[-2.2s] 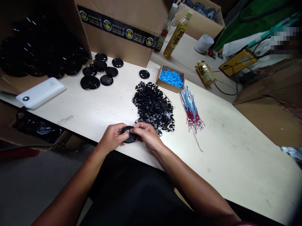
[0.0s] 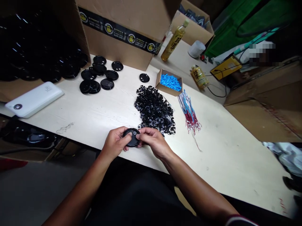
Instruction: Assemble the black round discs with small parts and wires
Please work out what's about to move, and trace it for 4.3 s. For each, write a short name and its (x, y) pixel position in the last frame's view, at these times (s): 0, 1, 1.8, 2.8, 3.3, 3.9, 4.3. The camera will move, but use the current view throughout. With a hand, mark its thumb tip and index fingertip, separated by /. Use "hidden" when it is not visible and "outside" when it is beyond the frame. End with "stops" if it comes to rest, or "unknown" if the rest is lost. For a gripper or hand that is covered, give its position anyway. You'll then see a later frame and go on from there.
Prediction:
black round disc: (132, 137) (167, 162) (180, 171) (178, 173) (175, 169) (172, 169) (170, 168)
left hand: (134, 133)/(132, 137) (169, 159)/(165, 160) (181, 170)/(176, 169) (178, 165)/(175, 171) (179, 165)/(172, 167) (172, 165)/(167, 169) (169, 165)/(166, 168)
right hand: (136, 136)/(137, 136) (170, 156)/(169, 156) (182, 166)/(181, 166) (185, 172)/(182, 170) (180, 166)/(176, 163) (175, 164)/(171, 161) (171, 163)/(169, 160)

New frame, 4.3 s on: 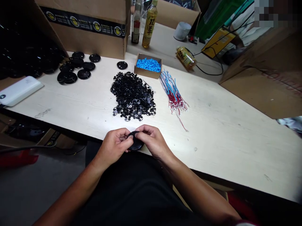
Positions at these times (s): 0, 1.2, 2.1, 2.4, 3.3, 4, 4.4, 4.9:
black round disc: (135, 141) (129, 138) (127, 137) (124, 136) (124, 134) (125, 132) (114, 126) (112, 127)
left hand: (135, 138)/(133, 142) (129, 134)/(127, 139) (125, 133)/(124, 138) (123, 131)/(122, 136) (123, 130)/(123, 134) (123, 130)/(124, 134) (114, 125)/(114, 127) (113, 127)/(110, 122)
right hand: (136, 135)/(135, 134) (131, 133)/(129, 133) (127, 131)/(127, 134) (128, 132)/(128, 134) (127, 131)/(127, 131) (127, 129)/(129, 132) (134, 126)/(133, 126) (133, 111)/(131, 108)

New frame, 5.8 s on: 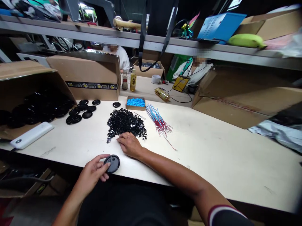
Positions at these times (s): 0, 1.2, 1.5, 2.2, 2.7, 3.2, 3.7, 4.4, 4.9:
black round disc: (112, 164) (126, 154) stops
red wire with flat strip end: (170, 144) (167, 143) (166, 141) (172, 152) (158, 174) (138, 174) (129, 170) (130, 158) (124, 156)
left hand: (113, 163)/(111, 157) (126, 148)/(123, 143) (124, 148)/(121, 143) (119, 147)/(116, 140) (150, 170)/(151, 163) (141, 172)/(140, 170) (133, 170)/(132, 174) (134, 165)/(134, 166) (127, 156)/(130, 160)
right hand: (121, 143)/(118, 142) (174, 150)/(171, 151) (170, 144)/(171, 143) (180, 164)/(183, 166) (157, 166)/(157, 168) (137, 172)/(140, 175) (132, 164)/(128, 163) (129, 155)/(133, 159) (130, 148)/(133, 153)

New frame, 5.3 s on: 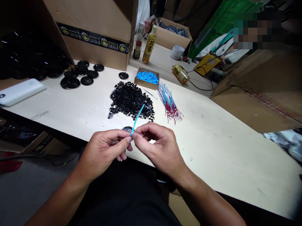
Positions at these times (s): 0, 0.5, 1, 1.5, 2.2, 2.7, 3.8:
red wire with flat strip end: (132, 135) (131, 134) (131, 136) (130, 135) (128, 135) (128, 135) (122, 125)
left hand: (133, 139)/(136, 139) (131, 140)/(132, 147) (132, 140)/(134, 143) (131, 141)/(135, 144) (130, 139)/(131, 139) (129, 139)/(129, 144) (122, 128)/(124, 130)
right hand: (134, 137)/(133, 139) (134, 136)/(131, 138) (135, 138)/(132, 140) (134, 137)/(132, 140) (136, 137)/(131, 139) (133, 138)/(128, 140) (134, 123)/(134, 125)

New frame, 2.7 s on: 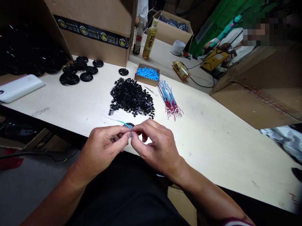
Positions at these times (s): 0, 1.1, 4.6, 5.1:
red wire with flat strip end: (130, 130) (124, 121) hidden hidden
left hand: (131, 134)/(131, 139) (124, 124)/(126, 125) unknown
right hand: (135, 133)/(131, 135) (135, 119)/(136, 121) (153, 52)/(151, 54) (154, 53)/(150, 54)

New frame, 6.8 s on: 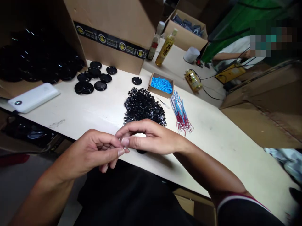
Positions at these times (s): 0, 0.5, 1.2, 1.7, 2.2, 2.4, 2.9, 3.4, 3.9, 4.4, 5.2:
black round disc: (141, 151) (141, 151) (141, 151) (141, 151) (141, 151) (144, 145) (145, 135) (145, 136) (143, 136) stops
red wire with flat strip end: (125, 148) (131, 147) (163, 142) (177, 144) (180, 147) (183, 149) (181, 149) (172, 147) (170, 149) (166, 150) (164, 150)
left hand: (127, 150)/(124, 160) (132, 151)/(131, 144) (127, 132)/(124, 130) (133, 127)/(130, 124) (136, 154)/(151, 135) (140, 151)/(151, 134) (144, 142)/(140, 127) (146, 143)/(140, 129) (147, 144)/(140, 129) (147, 143)/(139, 131) (147, 144)/(138, 133)
right hand: (121, 146)/(115, 146) (132, 153)/(134, 150) (166, 143)/(169, 147) (181, 146)/(182, 148) (185, 149)/(185, 151) (186, 150)/(186, 153) (186, 150)/(186, 153) (176, 148)/(176, 152) (174, 151)/(175, 155) (170, 155)/(173, 159) (168, 155)/(170, 158)

